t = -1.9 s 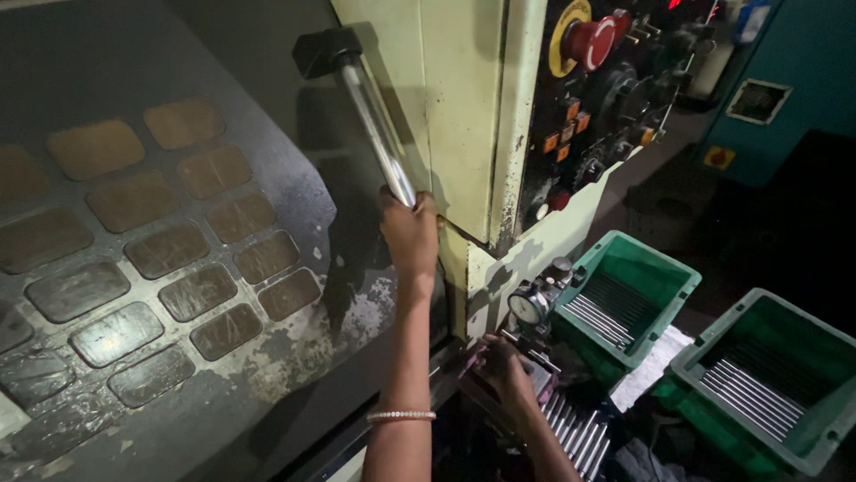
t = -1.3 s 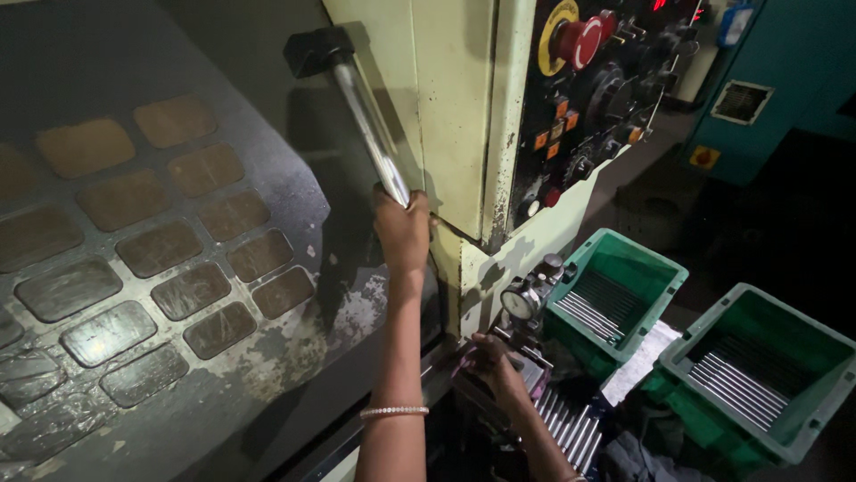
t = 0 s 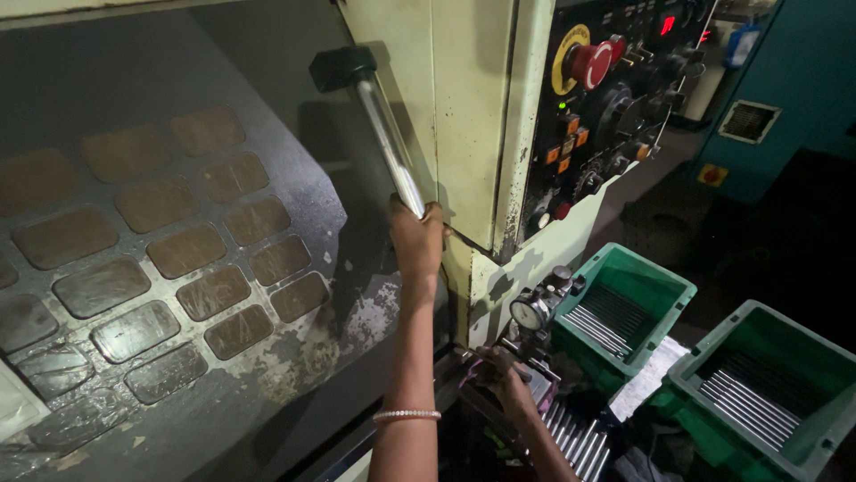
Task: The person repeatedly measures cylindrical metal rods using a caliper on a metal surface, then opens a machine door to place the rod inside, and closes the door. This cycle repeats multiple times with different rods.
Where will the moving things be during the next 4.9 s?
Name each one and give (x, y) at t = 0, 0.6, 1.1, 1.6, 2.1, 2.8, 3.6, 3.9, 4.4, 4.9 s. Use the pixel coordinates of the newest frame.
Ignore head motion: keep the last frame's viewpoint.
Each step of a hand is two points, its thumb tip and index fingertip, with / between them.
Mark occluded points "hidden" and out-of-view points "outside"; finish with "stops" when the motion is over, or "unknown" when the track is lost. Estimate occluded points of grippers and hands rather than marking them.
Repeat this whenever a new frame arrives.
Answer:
gray sliding machine door with handle: (257, 221) (256, 219) (255, 220) (255, 222) (244, 230) (252, 226) (333, 186) (398, 156) (486, 111) (547, 75)
thin metal rod: (479, 356) (478, 355) (479, 355) (479, 355) (483, 329) (527, 256) (444, 222) (439, 205) (493, 164) (512, 164)
thin metal rod: hidden hidden hidden hidden hidden hidden (426, 183) (426, 183) (512, 131) (526, 126)
left hand: (434, 207)/(423, 195) (433, 208)/(420, 194) (432, 210)/(417, 193) (431, 203)/(416, 196) (411, 214)/(395, 206) (367, 238)/(361, 242) (418, 215)/(409, 223) (470, 189)/(461, 196) (537, 151)/(527, 155) (585, 117)/(576, 122)
right hand: (497, 353)/(480, 353) (496, 351)/(479, 352) (496, 352)/(480, 350) (499, 350)/(480, 349) (498, 321)/(476, 329) (533, 258)/(512, 265) (421, 201)/(416, 211) (422, 182)/(419, 196) (486, 136)/(473, 152) (491, 142)/(489, 156)

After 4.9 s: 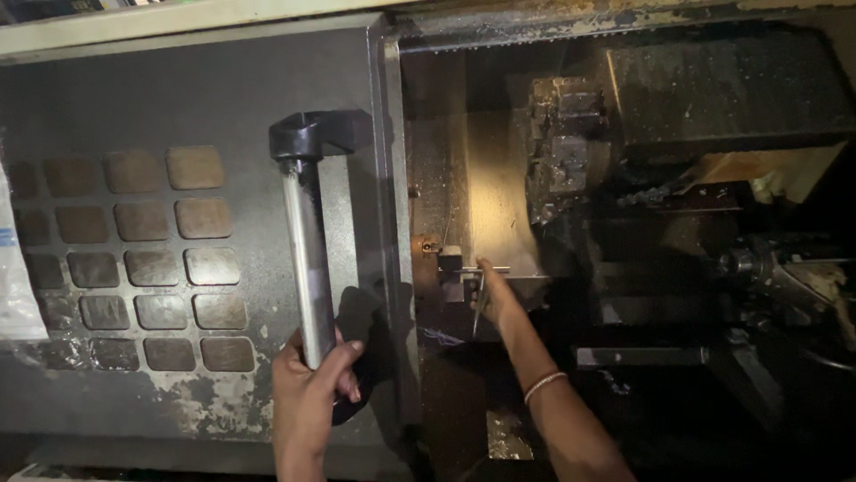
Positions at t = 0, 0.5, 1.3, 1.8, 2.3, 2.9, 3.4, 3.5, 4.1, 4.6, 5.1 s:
gray sliding machine door with handle: (211, 265) (373, 240) (376, 202) (389, 197) (398, 191) (429, 189) (458, 184) (465, 183) (526, 179) (551, 180) (554, 193)
thin metal rod: (479, 305) (556, 257) (486, 223) (486, 217) (481, 211) (508, 202) hidden hidden hidden hidden hidden
thin metal rod: (487, 269) (607, 263) (507, 228) (501, 223) (490, 215) (553, 229) (589, 220) (596, 219) (667, 213) (665, 213) (626, 252)
left hand: (354, 344)/(342, 342) (508, 320)/(492, 318) (434, 245)/(429, 245) (437, 230)/(432, 230) (441, 220)/(437, 221) (466, 211)/(461, 217) (500, 202)/(494, 203) (510, 204)/(502, 202) (594, 200)/(587, 196) (628, 199)/(620, 197) (630, 194)/(620, 187)
right hand: (480, 259)/(475, 274) (568, 253)/(573, 251) (495, 227)/(499, 225) (493, 218)/(494, 218) (486, 207)/(487, 210) (544, 229)/(544, 231) (578, 234)/(583, 235) (588, 233)/(591, 232) (692, 223)/(692, 214) (687, 225)/(687, 218) (625, 285)/(624, 278)

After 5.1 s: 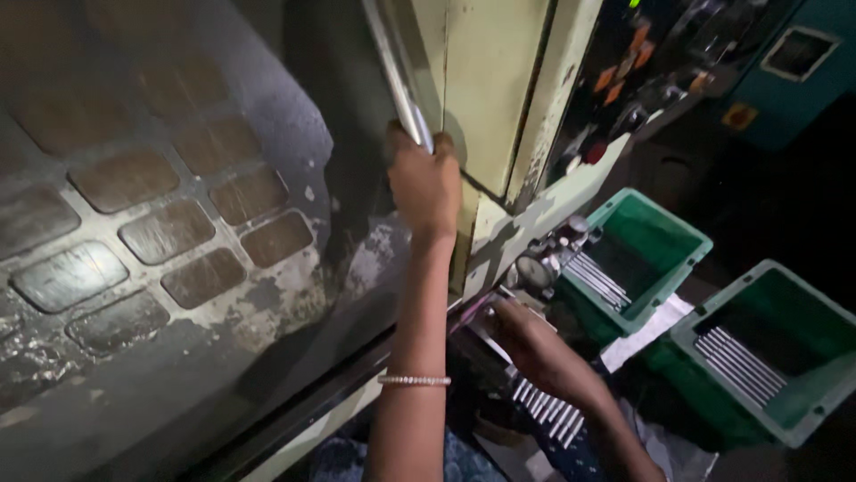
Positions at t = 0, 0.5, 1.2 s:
thin metal rod: (506, 301) (534, 309) (525, 327)
left hand: (436, 136)/(403, 122) (449, 129)/(415, 113) (454, 133)/(415, 113)
right hand: (500, 335)/(489, 317) (511, 327)/(511, 310) (515, 355)/(513, 333)

